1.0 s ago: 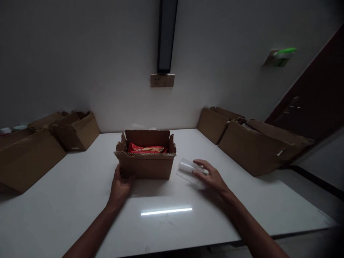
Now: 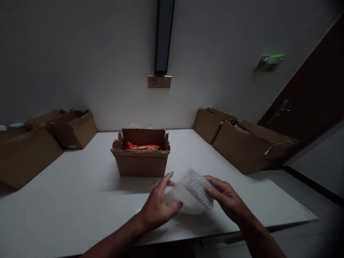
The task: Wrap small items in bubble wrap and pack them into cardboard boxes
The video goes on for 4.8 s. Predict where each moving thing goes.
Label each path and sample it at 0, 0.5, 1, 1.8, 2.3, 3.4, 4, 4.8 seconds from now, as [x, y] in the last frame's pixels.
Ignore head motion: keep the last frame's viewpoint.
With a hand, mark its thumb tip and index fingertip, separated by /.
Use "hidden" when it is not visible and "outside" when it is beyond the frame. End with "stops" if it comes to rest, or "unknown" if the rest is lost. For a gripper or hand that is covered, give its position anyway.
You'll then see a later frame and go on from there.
clear bubble wrap sheet: [190, 193] [173, 207] [173, 206] [175, 199] [171, 199] [179, 178] [180, 194] [180, 204]
left hand: [178, 202]/[172, 174] [168, 198]/[167, 185] [165, 199]/[163, 183] [164, 211]/[168, 205] [161, 219]/[164, 215] [169, 195]/[171, 179] [166, 215]/[175, 208] [166, 218]/[172, 218]
right hand: [204, 185]/[193, 181] [182, 191]/[179, 172] [190, 175]/[190, 164] [191, 152]/[188, 154] [178, 164]/[175, 162] [177, 202]/[170, 192] [182, 209]/[176, 210] [186, 203]/[180, 200]

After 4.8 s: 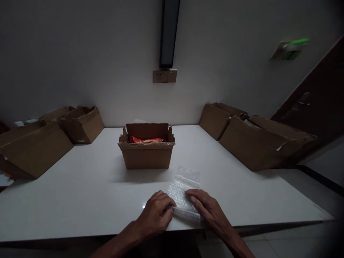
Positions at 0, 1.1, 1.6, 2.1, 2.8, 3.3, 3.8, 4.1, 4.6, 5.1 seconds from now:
clear bubble wrap sheet: [184, 197] [179, 191] [179, 192] [179, 190] [179, 189] [179, 187] [178, 190] [178, 189] [178, 187] [169, 190]
left hand: [170, 210]/[177, 210] [170, 201]/[175, 195] [170, 207]/[176, 199] [169, 213]/[176, 203] [170, 201]/[174, 200] [173, 203]/[176, 189] [170, 196]/[174, 189] [170, 189]/[171, 184] [171, 194]/[168, 179] [171, 196]/[169, 188]
right hand: [191, 196]/[185, 194] [185, 205]/[181, 199] [182, 211]/[179, 205] [183, 206]/[179, 202] [187, 200]/[184, 192] [186, 200]/[179, 191] [185, 197]/[182, 188] [185, 197]/[182, 185] [186, 192]/[185, 188] [175, 197]/[174, 195]

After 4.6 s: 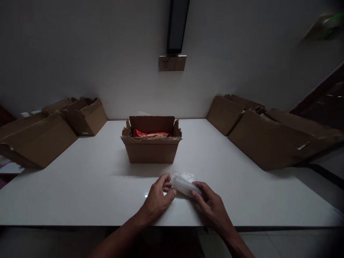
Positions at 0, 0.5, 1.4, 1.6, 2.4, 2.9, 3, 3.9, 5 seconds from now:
clear bubble wrap sheet: [184, 184] [175, 187] [174, 186] [171, 190] [164, 189] [161, 189] [162, 188] [162, 186] [152, 188]
left hand: [177, 191]/[173, 175] [176, 194]/[174, 185] [171, 189]/[167, 181] [170, 189]/[166, 180] [164, 186]/[161, 177] [160, 184]/[158, 175] [157, 180]/[153, 170] [158, 178]/[154, 168] [149, 185]/[149, 174]
right hand: [192, 190]/[191, 185] [180, 194]/[179, 192] [177, 193]/[179, 175] [174, 194]/[172, 188] [174, 192]/[171, 197] [170, 192]/[168, 194] [171, 192]/[168, 194] [166, 193]/[165, 190] [154, 193]/[153, 185]

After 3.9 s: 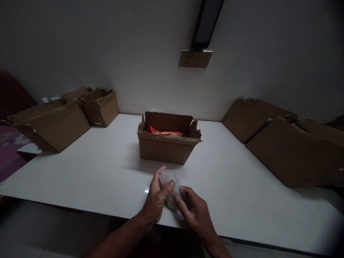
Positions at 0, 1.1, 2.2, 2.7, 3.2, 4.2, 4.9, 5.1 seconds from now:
cardboard box with red snack bag: [168, 140] [168, 140] [168, 140] [173, 137] [171, 136] [170, 136] [171, 139] [188, 137]
clear bubble wrap sheet: [173, 188] [165, 187] hidden [173, 127] [162, 144] [164, 142] [86, 117] [86, 117]
left hand: [172, 179]/[166, 167] [163, 185]/[163, 174] [142, 143]/[148, 130] [141, 146]/[150, 144] [141, 145]/[150, 143] [140, 142]/[147, 138] [149, 145]/[146, 137] [162, 143]/[159, 136]
right hand: [177, 196]/[176, 192] [166, 194]/[164, 185] unknown

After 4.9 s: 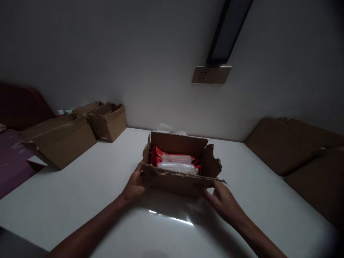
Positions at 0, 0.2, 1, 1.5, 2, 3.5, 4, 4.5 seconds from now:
cardboard box with red snack bag: [182, 168] [204, 167] [186, 166] [188, 128] [162, 144] [84, 148] stops
cardboard box with white snack bag: [317, 185] [317, 185] [317, 185] [317, 185] [317, 185] [317, 185] outside [272, 219]
left hand: [155, 173]/[151, 161] [171, 175]/[168, 163] [154, 175]/[153, 166] [165, 132]/[160, 124] [133, 154]/[130, 144] [132, 204]/[133, 188] [171, 225]/[180, 213] [167, 233]/[170, 207]
right hand: [201, 184]/[199, 179] [220, 186]/[221, 185] [205, 182]/[205, 177] [215, 146]/[213, 134] [177, 153]/[177, 144] [168, 194]/[165, 187] outside [329, 241]/[317, 241]

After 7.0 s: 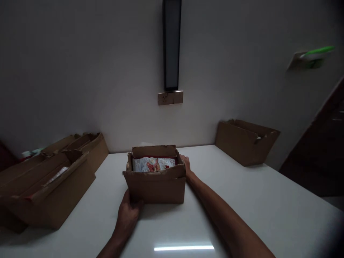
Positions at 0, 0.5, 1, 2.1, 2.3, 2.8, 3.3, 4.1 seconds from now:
cardboard box with white snack bag: [156, 176] [154, 178] [160, 166] stops
clear bubble wrap sheet: hidden [195, 179] [190, 165] [160, 225] [170, 247] [171, 254] [169, 241] [177, 234]
left hand: [140, 198]/[135, 186] [142, 199]/[135, 186] [147, 183]/[141, 178] [151, 222]/[153, 211] [156, 225]/[154, 209] [160, 240]/[165, 220] [161, 227]/[160, 228] outside/[164, 217]
right hand: [172, 159]/[173, 155] [201, 183]/[200, 188] [186, 174]/[186, 176] [176, 225]/[175, 223] [179, 220]/[170, 211] [179, 233]/[169, 214] [172, 228]/[171, 230] [180, 204]/[179, 194]

